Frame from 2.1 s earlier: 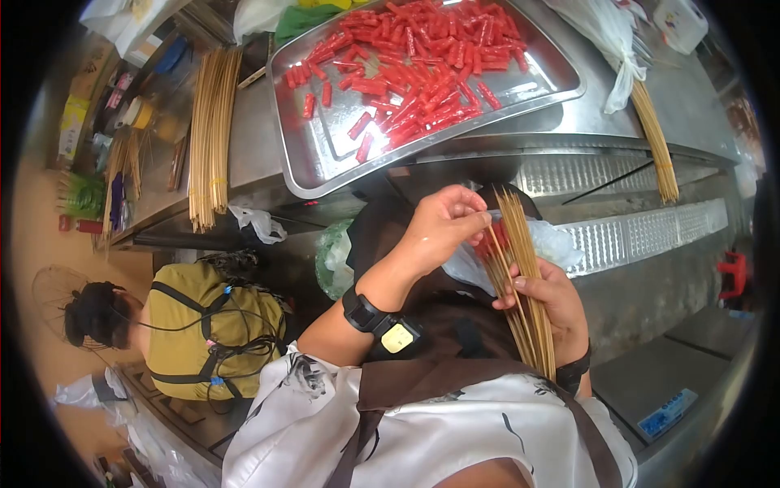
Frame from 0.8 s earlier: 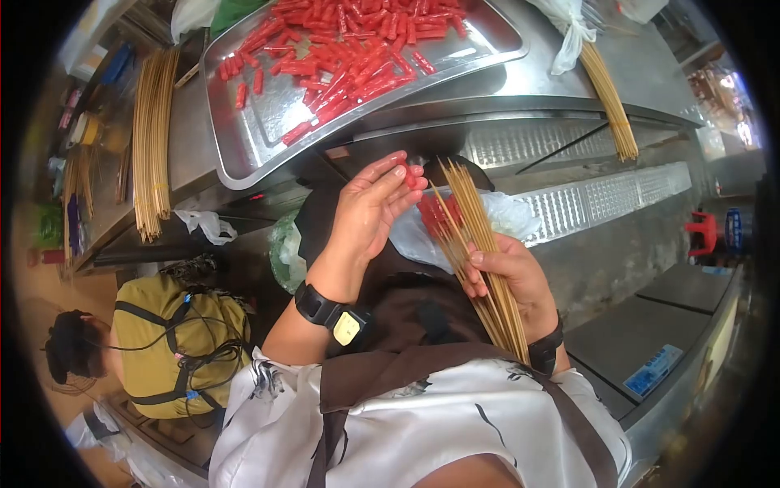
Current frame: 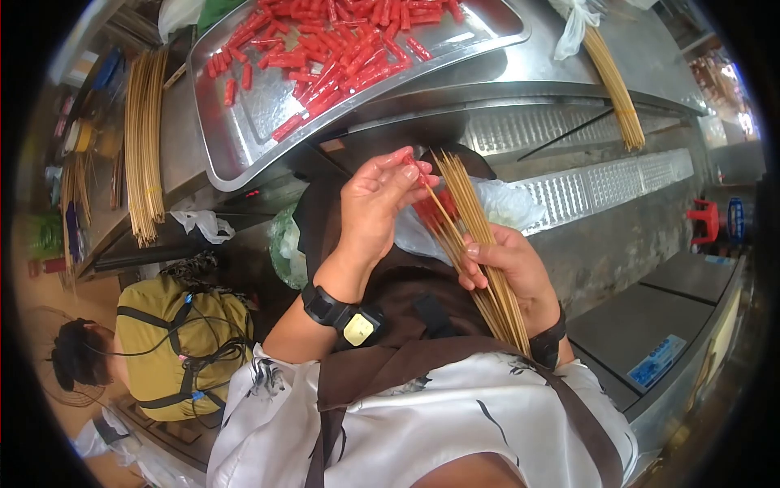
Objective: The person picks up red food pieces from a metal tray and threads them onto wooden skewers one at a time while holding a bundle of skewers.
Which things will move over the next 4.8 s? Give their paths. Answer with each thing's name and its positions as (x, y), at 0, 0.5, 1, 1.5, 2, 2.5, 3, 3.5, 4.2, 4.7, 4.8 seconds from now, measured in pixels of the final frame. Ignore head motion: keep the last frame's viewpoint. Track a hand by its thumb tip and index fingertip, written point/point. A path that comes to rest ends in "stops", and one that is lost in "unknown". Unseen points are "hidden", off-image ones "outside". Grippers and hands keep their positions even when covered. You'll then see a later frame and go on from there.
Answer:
small red sausage piece: (416, 168) (425, 180) (423, 199) hidden hidden hidden hidden hidden hidden hidden hidden
small red sausage piece: (288, 127) (288, 127) (288, 127) (288, 127) (288, 127) (288, 127) (340, 148) (396, 173) (420, 178) (428, 186) (429, 188)
left hand: (409, 169)/(412, 153) (418, 180)/(420, 163) (414, 191)/(416, 178) (431, 183)/(428, 166) (427, 162)/(427, 156) (410, 191)/(412, 181) (288, 131)/(295, 114) (386, 170)/(397, 153) (409, 168)/(414, 154) (421, 183)/(423, 168) (423, 185)/(424, 170)

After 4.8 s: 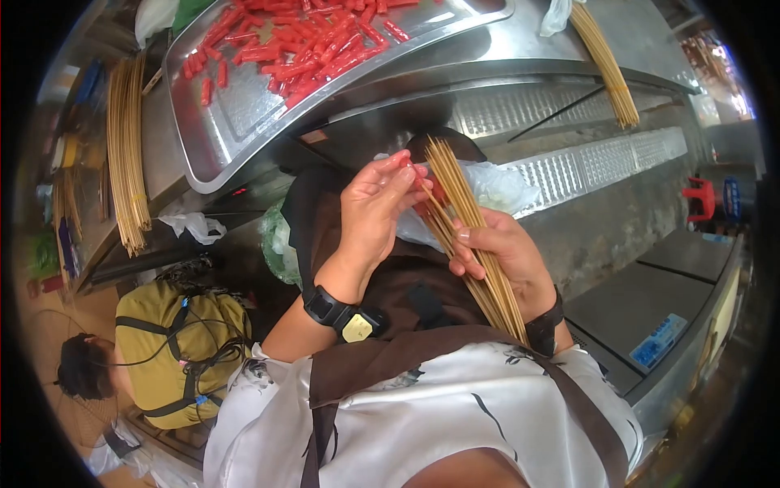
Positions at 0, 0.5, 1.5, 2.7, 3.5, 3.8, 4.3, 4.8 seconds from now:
left hand: (407, 172)/(408, 156) (413, 181)/(415, 164) (419, 188)/(416, 172) (290, 75)/(297, 54) (386, 158)/(392, 147) (388, 155)/(391, 146) (392, 158)/(393, 144) (404, 171)/(402, 153)

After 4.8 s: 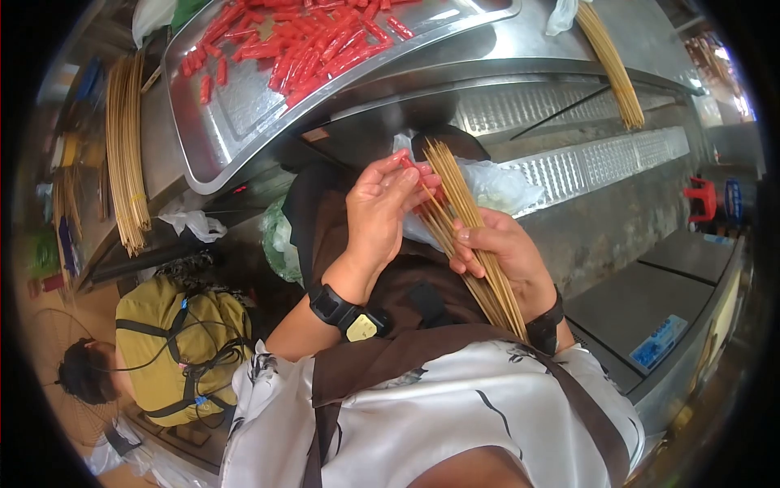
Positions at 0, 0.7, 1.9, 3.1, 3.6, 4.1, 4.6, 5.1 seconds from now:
bundle of wooden skewers: (477, 240) (483, 245) (485, 237) (489, 246) (490, 253) (488, 249) (486, 242) (486, 243)
small red sausage piece: hidden hidden hidden (294, 115) (401, 152) (408, 152) (417, 159) (421, 173)
left hand: (408, 172)/(406, 152) (417, 181)/(416, 170) (422, 165)/(415, 158) (263, 115)/(284, 86) (386, 140)/(395, 129) (394, 139)/(399, 125) (410, 156)/(412, 140) (410, 165)/(413, 154)
right hand: (463, 232)/(458, 227) (465, 239)/(453, 222) (472, 235)/(463, 222) (478, 236)/(474, 231) (476, 240)/(472, 238) (473, 238)/(467, 236) (472, 231)/(468, 232) (471, 232)/(462, 224)

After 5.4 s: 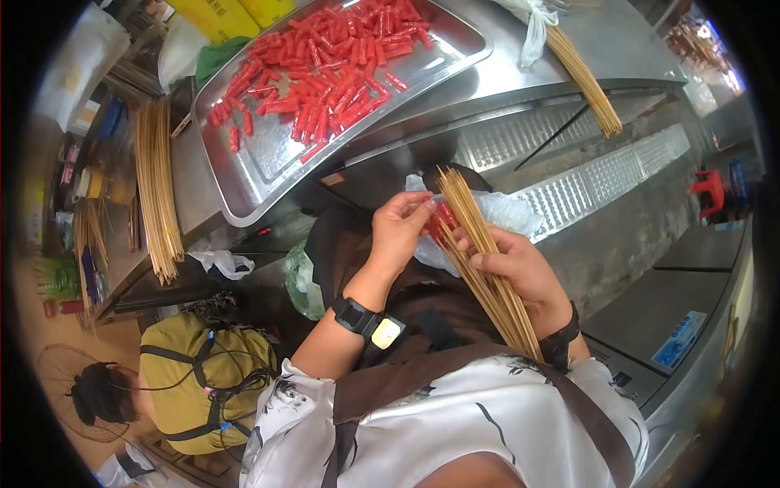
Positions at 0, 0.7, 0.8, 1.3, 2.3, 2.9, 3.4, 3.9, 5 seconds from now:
small red sausage piece: hidden hidden hidden hidden (289, 115) (408, 189) (411, 190) (412, 191) (382, 177)
left hand: (432, 203)/(432, 197) (442, 187)/(438, 181) (439, 192)/(433, 185) (317, 134)/(310, 125) (288, 128)/(297, 99) (396, 182)/(402, 170) (398, 182)/(401, 168) (401, 181)/(401, 167) (402, 198)/(413, 185)
right hand: (474, 259)/(463, 247) (480, 252)/(467, 239) (481, 252)/(470, 241) (483, 248)/(478, 241) (479, 254)/(470, 246) (476, 253)/(467, 248) (469, 255)/(462, 250) stops

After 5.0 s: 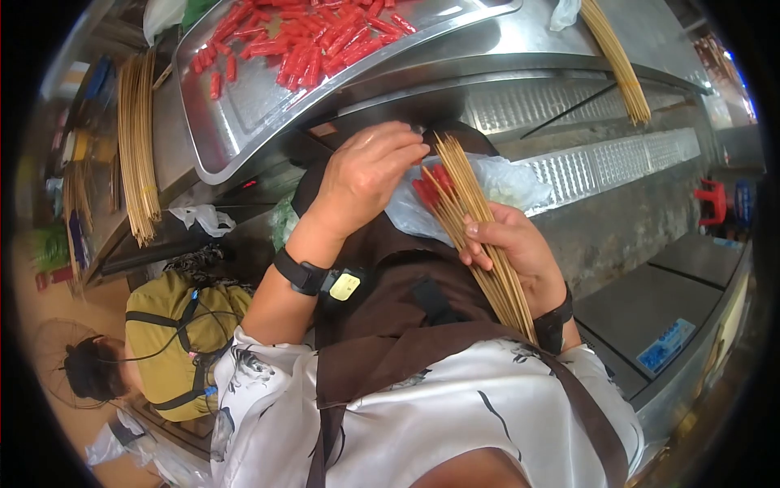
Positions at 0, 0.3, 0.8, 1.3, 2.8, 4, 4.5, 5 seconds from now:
small red sausage piece: (381, 131) (372, 126) (407, 158) (407, 155) (423, 180) hidden hidden hidden
left hand: (402, 158)/(417, 144) (368, 136)/(372, 125) (395, 142)/(401, 135) (396, 139)/(397, 130) (415, 166)/(413, 153) (441, 157)/(436, 158) (292, 86)/(294, 73) (314, 77)/(303, 59)

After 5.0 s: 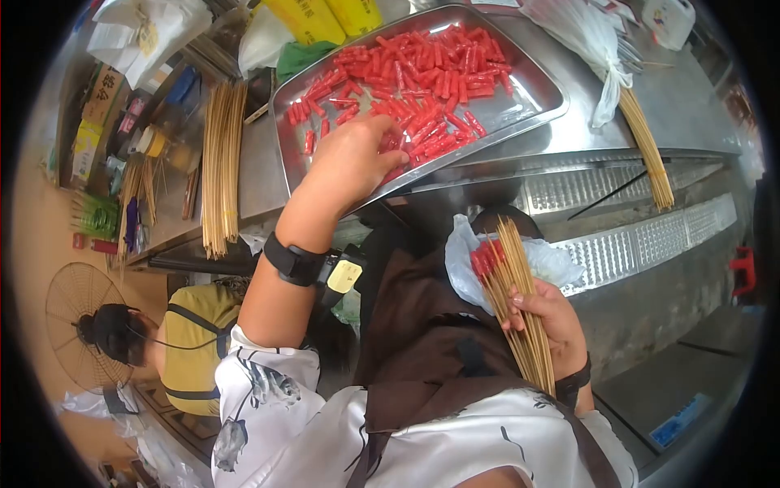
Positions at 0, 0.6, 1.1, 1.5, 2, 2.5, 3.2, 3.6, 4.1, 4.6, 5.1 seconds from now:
bundle of wooden skewers: (523, 305) (520, 313) (516, 319) (517, 317) (516, 314) (516, 313) (518, 313) (523, 312) (524, 312) (520, 305) (525, 310)
small red sausage piece: hidden (433, 216) (462, 232) (468, 233) (468, 236) (474, 245) (480, 256) (482, 255) hidden hidden hidden
left hand: (398, 160)/(391, 141) (423, 203)/(430, 186) (455, 219)/(458, 213) (460, 220)/(462, 212) (461, 223)/(462, 213) (466, 235)/(468, 226) (472, 243)/(474, 235) (482, 247)/(483, 243) (493, 241)/(493, 241) (427, 181)/(424, 169) (419, 146)/(425, 119)

